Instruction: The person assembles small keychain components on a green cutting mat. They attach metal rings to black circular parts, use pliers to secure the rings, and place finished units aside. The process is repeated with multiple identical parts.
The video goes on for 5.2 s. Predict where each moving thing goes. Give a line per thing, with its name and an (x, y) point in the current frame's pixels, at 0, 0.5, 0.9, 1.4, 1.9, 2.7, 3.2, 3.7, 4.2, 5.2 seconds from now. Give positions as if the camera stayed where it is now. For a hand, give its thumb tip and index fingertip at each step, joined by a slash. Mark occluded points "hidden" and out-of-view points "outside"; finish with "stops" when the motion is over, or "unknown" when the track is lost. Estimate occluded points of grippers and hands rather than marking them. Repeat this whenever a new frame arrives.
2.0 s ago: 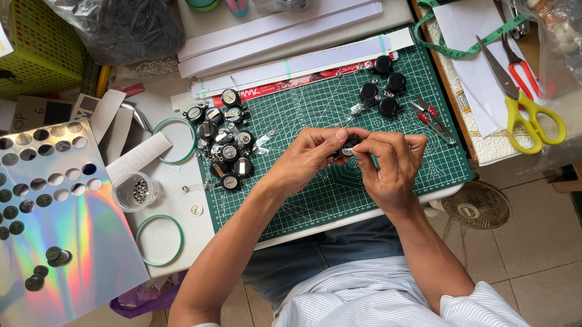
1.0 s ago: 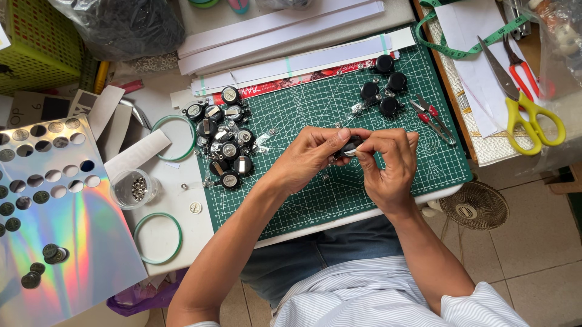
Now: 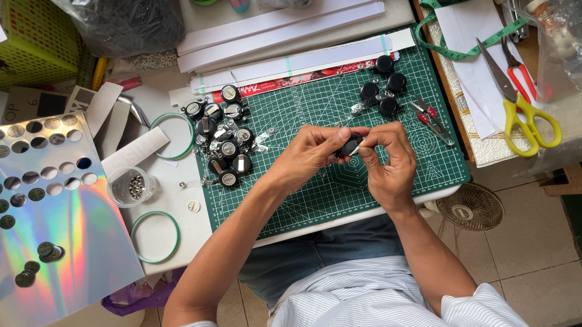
black round badge reel: (349, 145) (348, 144) (349, 143) (342, 133) (314, 113) (385, 70) stops
small round sticker: (356, 148) (358, 146) (362, 146) (392, 124) (406, 141) (365, 132) (346, 150) (192, 211) (196, 202) hidden
left hand: (350, 132)/(367, 137) (347, 131)/(364, 135) (346, 128)/(365, 134) (335, 115)/(358, 121) (320, 100)/(330, 99) (360, 130)/(355, 121) (341, 162)/(334, 153) (192, 216)/(187, 210) (194, 199)/(191, 196) (201, 198)/(195, 195)
right hand: (357, 149)/(362, 145) (356, 148)/(359, 142) (371, 143)/(368, 139) (402, 125)/(402, 121) (430, 129)/(431, 125) (372, 132)/(377, 132) (355, 145)/(354, 141) (332, 156)/(328, 145) stops

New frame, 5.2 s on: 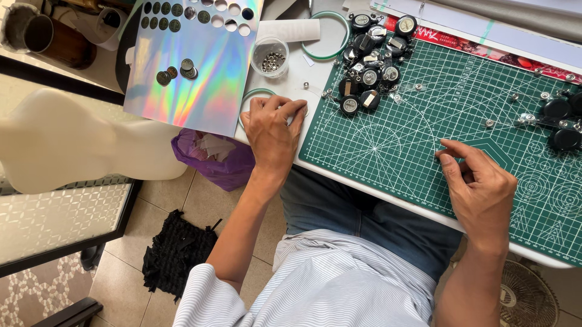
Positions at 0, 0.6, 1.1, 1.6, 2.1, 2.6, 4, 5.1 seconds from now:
black round badge reel: (349, 106) (349, 106) (349, 106) (329, 109) (458, 125) (486, 125) (499, 133) (497, 135)
red-handled thread snips: outside outside outside outside outside (529, 168) (508, 163) (509, 166)
left hand: (304, 108)/(302, 102) (300, 117)/(303, 106) (341, 116)/(340, 90) (337, 122)/(332, 95) (458, 124)/(469, 113) (480, 117)/(496, 109) (483, 138)/(505, 118) (483, 141)/(501, 124)
right hand: (442, 154)/(445, 141) (440, 154)/(444, 140) (437, 157)/(441, 142) (430, 163)/(434, 149) (572, 185)/outside (519, 168)/(523, 149) (487, 163)/(517, 138) (489, 164)/(515, 141)

